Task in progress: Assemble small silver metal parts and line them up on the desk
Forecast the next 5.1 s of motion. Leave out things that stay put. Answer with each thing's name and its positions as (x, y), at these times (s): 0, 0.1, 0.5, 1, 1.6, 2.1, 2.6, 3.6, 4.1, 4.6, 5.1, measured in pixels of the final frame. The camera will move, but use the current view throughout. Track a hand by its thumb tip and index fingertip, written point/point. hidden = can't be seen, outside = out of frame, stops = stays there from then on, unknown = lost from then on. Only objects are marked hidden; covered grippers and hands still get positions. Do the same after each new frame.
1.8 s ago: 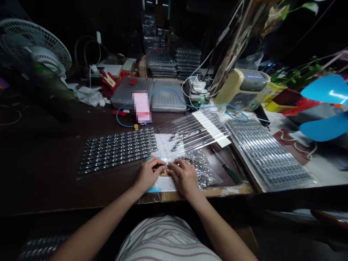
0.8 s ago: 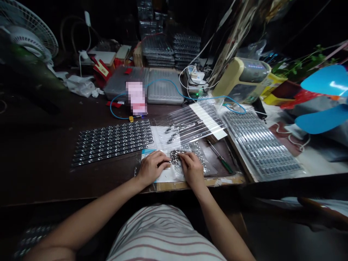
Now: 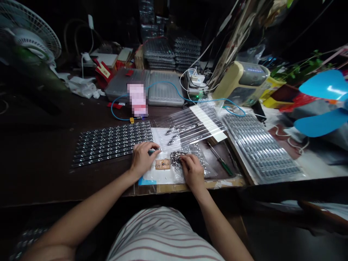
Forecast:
small dark and silver metal part: (170, 142) (170, 142) (170, 142) (167, 141) (158, 157) (161, 164) (162, 164) (167, 163) (166, 165) (140, 153) (135, 140)
left hand: (161, 150)/(160, 149) (157, 147)/(156, 146) (151, 146)/(153, 144) (167, 142)/(168, 141) (160, 157)/(164, 156) (163, 164)/(165, 161) (163, 164)/(164, 164) (170, 163)/(172, 161) (170, 165)/(172, 163) (145, 152)/(145, 150) (142, 139)/(142, 136)
right hand: (184, 160)/(180, 156) (184, 160)/(179, 156) (163, 164)/(164, 163) (163, 164)/(162, 160) (181, 161)/(180, 160) (184, 161)/(181, 160) (179, 161)/(178, 161) (178, 158)/(176, 157) (178, 158)/(176, 156) (170, 163)/(169, 161) (163, 163)/(162, 162)

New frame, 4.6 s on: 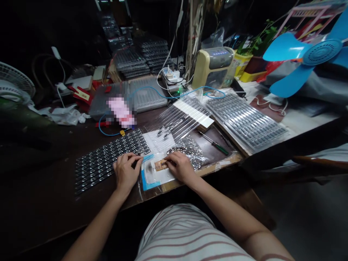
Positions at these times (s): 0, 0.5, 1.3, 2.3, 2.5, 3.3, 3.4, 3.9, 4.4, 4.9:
small dark and silver metal part: (136, 162) (128, 151) (137, 153) (136, 155) (132, 156) hidden hidden hidden hidden hidden
small dark and silver metal part: hidden hidden hidden hidden hidden (151, 141) (152, 154) (158, 165) (159, 165) (155, 161)
left hand: (140, 159)/(141, 158) (134, 148)/(134, 145) (142, 153)/(143, 148) (142, 154)/(142, 152) (138, 153)/(138, 151) (155, 143)/(157, 139) (154, 153)/(158, 149) (160, 164)/(162, 162) (161, 164)/(162, 164) (157, 161)/(158, 159)
right hand: (167, 161)/(165, 160) (161, 164)/(160, 163) (161, 164)/(160, 163) (161, 164)/(160, 163) (160, 164)/(159, 163) (175, 159)/(175, 159) (175, 158)/(175, 158) (178, 157)/(176, 158) (173, 158)/(172, 159) (162, 163)/(161, 159)

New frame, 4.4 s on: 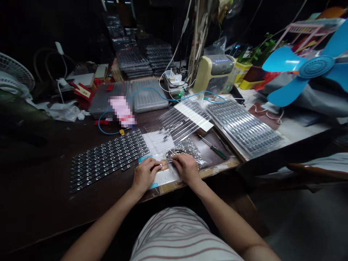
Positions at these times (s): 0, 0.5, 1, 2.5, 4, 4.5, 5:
left hand: (159, 165)/(161, 165) (156, 161)/(158, 160) (166, 165)/(167, 162) (78, 178)/(80, 172) (82, 183)/(83, 180) (63, 190)/(70, 185) (89, 175)/(92, 172)
right hand: (172, 160)/(171, 160) (161, 164)/(160, 160) (172, 157)/(172, 158) (156, 164)/(156, 161) unknown

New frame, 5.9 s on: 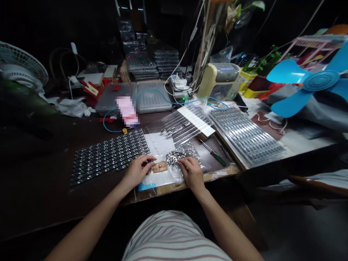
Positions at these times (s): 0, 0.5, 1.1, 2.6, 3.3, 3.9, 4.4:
small dark and silver metal part: (150, 162) (157, 167) (152, 162) (135, 161) hidden hidden hidden
small dark and silver metal part: hidden hidden hidden hidden (161, 129) (147, 159) (157, 166)
left hand: (153, 162)/(155, 160) (159, 166)/(161, 165) (154, 161)/(156, 161) (140, 158)/(140, 157) (164, 130)/(163, 130) (150, 160)/(153, 158) (158, 166)/(160, 164)
right hand: (181, 163)/(177, 161) (179, 163)/(177, 162) (158, 166)/(158, 165) (161, 165)/(162, 165) (158, 166)/(157, 165) (175, 161)/(175, 163) (179, 159)/(176, 159)

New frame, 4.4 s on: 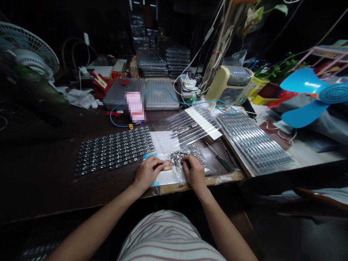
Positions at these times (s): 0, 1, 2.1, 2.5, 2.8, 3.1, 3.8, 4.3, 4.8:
small dark and silver metal part: (162, 165) (157, 160) (145, 157) (130, 160) hidden hidden hidden hidden hidden
small dark and silver metal part: hidden hidden hidden hidden hidden (170, 132) (159, 163) (163, 166) (158, 163)
left hand: (163, 165)/(165, 163) (162, 160)/(163, 159) (152, 155)/(152, 153) (135, 157)/(136, 156) (165, 138)/(165, 138) (172, 133)/(170, 134) (161, 164)/(163, 162) (164, 165)/(166, 164) (161, 161)/(163, 161)
right hand: (184, 160)/(181, 159) (175, 161)/(172, 156) (168, 163)/(169, 164) (161, 165)/(161, 165) (163, 165)/(162, 165) (163, 166)/(161, 165) (179, 160)/(177, 159) (184, 161)/(180, 157) (162, 164)/(161, 163)

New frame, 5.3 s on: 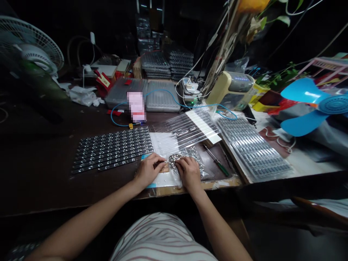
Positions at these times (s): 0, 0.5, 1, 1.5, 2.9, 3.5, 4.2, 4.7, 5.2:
small dark and silver metal part: (160, 162) (163, 167) (141, 157) hidden hidden hidden hidden hidden hidden
small dark and silver metal part: hidden hidden hidden hidden (160, 167) (155, 163) (160, 162) (164, 168) (142, 156)
left hand: (164, 163)/(166, 162) (168, 168)/(170, 167) (147, 156)/(148, 154) (159, 141)/(160, 142) (162, 167)/(164, 166) (158, 161)/(160, 161) (163, 161)/(165, 160) (168, 168)/(170, 167) (149, 154)/(150, 153)
right hand: (177, 163)/(175, 162) (181, 163)/(177, 161) (162, 167)/(163, 167) (170, 163)/(168, 157) (178, 163)/(178, 165) (160, 164)/(160, 166) (179, 162)/(176, 161) (183, 161)/(178, 157) (162, 166)/(163, 166)

